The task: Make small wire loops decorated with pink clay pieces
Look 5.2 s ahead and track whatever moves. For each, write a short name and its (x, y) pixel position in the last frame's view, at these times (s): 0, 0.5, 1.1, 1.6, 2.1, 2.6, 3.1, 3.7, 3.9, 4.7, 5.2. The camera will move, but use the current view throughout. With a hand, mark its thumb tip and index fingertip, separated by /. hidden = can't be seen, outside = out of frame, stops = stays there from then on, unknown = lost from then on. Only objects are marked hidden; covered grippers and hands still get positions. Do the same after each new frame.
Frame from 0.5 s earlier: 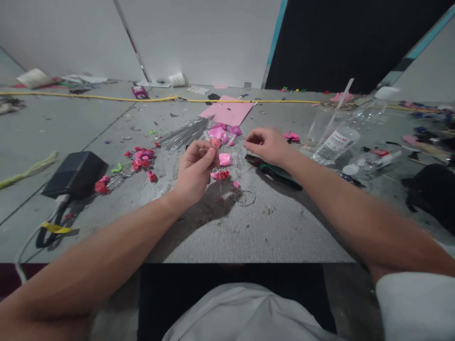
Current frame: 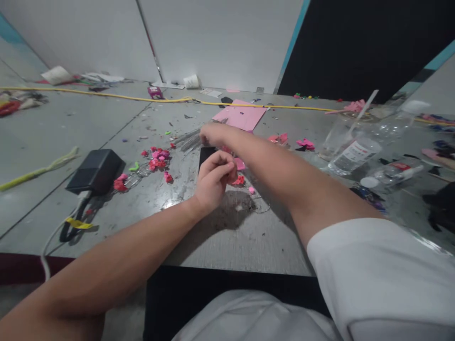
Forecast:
small bunch of thin silver wires: hidden hidden hidden hidden hidden (195, 107) (233, 42) (245, 82) (249, 86) (251, 102) (252, 107)
single thin silver wire: hidden hidden hidden hidden hidden hidden hidden hidden (247, 65) (239, 121) (238, 117)
left hand: (237, 167)/(232, 170) (230, 156)/(224, 161) (231, 159)/(226, 164) (234, 161)/(231, 167) (233, 160)/(230, 165) (232, 160)/(229, 165) (228, 151)/(224, 157) (244, 154)/(240, 157) (242, 153)/(238, 161) (246, 157)/(240, 166) (244, 159)/(240, 168)
right hand: (204, 145)/(205, 146) (202, 120)/(197, 123) (186, 63)/(181, 65) unknown

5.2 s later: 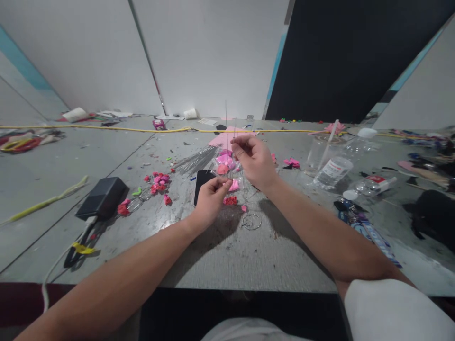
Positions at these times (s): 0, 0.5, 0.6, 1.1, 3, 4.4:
small bunch of thin silver wires: (234, 142) (237, 141) (238, 141) (249, 141) (350, 90) (368, 90)
wire loop with red and pink clay flowers: (230, 202) (230, 202) (230, 202) (230, 202) (230, 202) (177, 198)
left hand: (234, 181)/(231, 188) (233, 180)/(231, 187) (234, 181)/(232, 187) (235, 181)/(232, 188) (205, 156)/(200, 155) (168, 197)/(160, 204)
right hand: (231, 142)/(232, 145) (233, 139)/(236, 142) (234, 139)/(237, 141) (245, 130)/(247, 134) (351, 81)/(351, 82) (386, 73)/(374, 82)

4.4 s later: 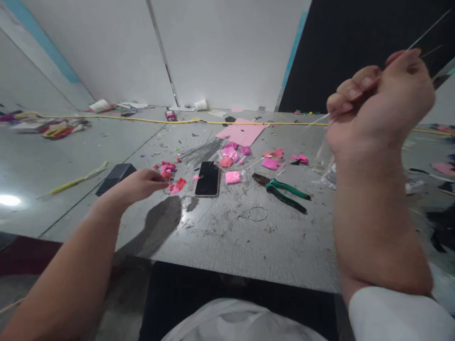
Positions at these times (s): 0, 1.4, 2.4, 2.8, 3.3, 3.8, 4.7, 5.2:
small bunch of thin silver wires: (384, 76) (242, 145) (242, 160) (239, 164) (243, 173) (245, 174) (250, 173) (249, 175)
wire loop with red and pink clay flowers: (178, 186) (150, 201) stops
left hand: (171, 184)/(164, 190) (236, 173)/(242, 179) (245, 183)/(249, 191) (247, 188)/(240, 191) (248, 193)/(244, 195) (248, 193)/(243, 193) (250, 193)/(242, 193) (249, 186)/(246, 188)
right hand: (411, 53)/(390, 65) (240, 139)/(241, 143) (236, 180)/(242, 178) (237, 179)/(240, 176) (236, 185)/(241, 183) (238, 184)/(243, 184) (244, 183)/(249, 187) (244, 178)/(251, 185)

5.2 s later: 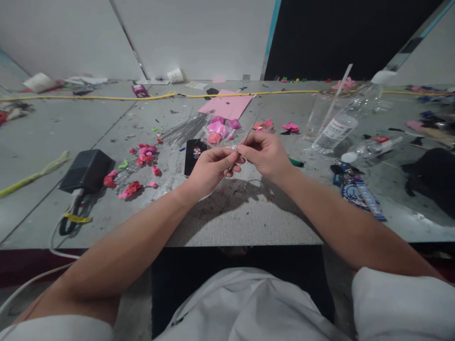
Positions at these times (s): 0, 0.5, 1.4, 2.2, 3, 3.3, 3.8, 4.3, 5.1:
green-handled pliers: (293, 163) (279, 161) (267, 158) (264, 162) (266, 159) (266, 158) (262, 161) stops
small bunch of thin silver wires: (242, 144) (241, 147) (231, 147) (233, 145) (232, 138) (236, 145) (242, 150) (242, 151) (241, 154)
left hand: (243, 156)/(240, 159) (242, 157)/(237, 158) (237, 150)/(231, 154) (236, 150)/(233, 150) (235, 146)/(230, 147) (240, 153)/(236, 153) (244, 158)/(240, 159) stops
right hand: (237, 148)/(244, 155) (237, 152)/(239, 156) (278, 172)/(287, 170) (273, 173)/(271, 174) (271, 174)/(261, 173) (272, 173)/(262, 170) (269, 177)/(260, 172) (271, 179)/(261, 174) (269, 180)/(263, 178)

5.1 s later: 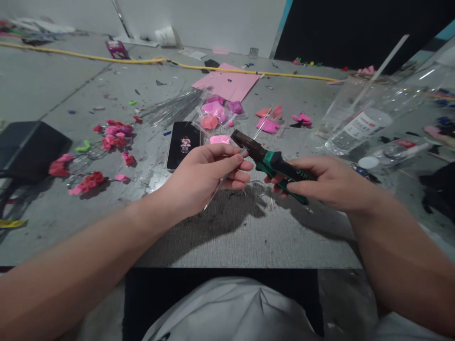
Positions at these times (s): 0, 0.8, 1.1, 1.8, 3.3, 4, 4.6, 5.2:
small bunch of thin silver wires: (245, 150) (246, 153) (248, 152) (255, 163) (253, 144) (251, 145) (252, 149) (250, 152)
left hand: (248, 157)/(242, 157) (250, 161)/(245, 162) (250, 161)/(246, 162) (248, 169)/(253, 174) (257, 158)/(248, 156) (256, 157)/(247, 155) (256, 159)/(249, 163) (256, 159)/(249, 165)
right hand: (280, 188)/(270, 184) (272, 187)/(264, 179) (271, 184)/(271, 180) (286, 176)/(275, 160) (268, 176)/(285, 185) (269, 179)/(282, 186) (268, 185)/(272, 191) (268, 184)/(275, 192)

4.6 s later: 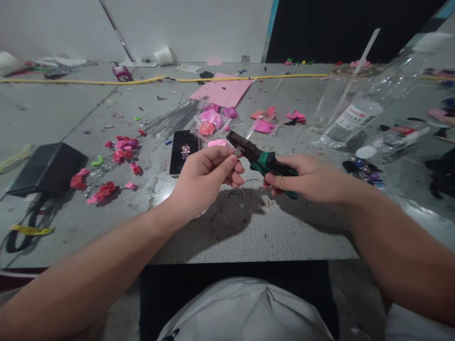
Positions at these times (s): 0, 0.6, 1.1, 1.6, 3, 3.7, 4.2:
green-handled pliers: (265, 162) (264, 162) (262, 160) (258, 160) (276, 150) (273, 146) (273, 146)
small bunch of thin silver wires: (240, 149) (240, 152) (238, 149) (236, 149) (236, 148) (260, 158) (252, 170)
left hand: (245, 157)/(240, 161) (246, 157)/(240, 163) (245, 156)/(239, 160) (239, 156)/(237, 159) (239, 154)/(234, 159) (253, 172)/(250, 174) (245, 171)/(249, 176)
right hand: (261, 181)/(266, 187) (261, 180)/(270, 188) (258, 177)/(272, 188) (259, 173)/(270, 180) (271, 163)/(282, 158) (253, 152)/(262, 170) (251, 159)/(263, 174)

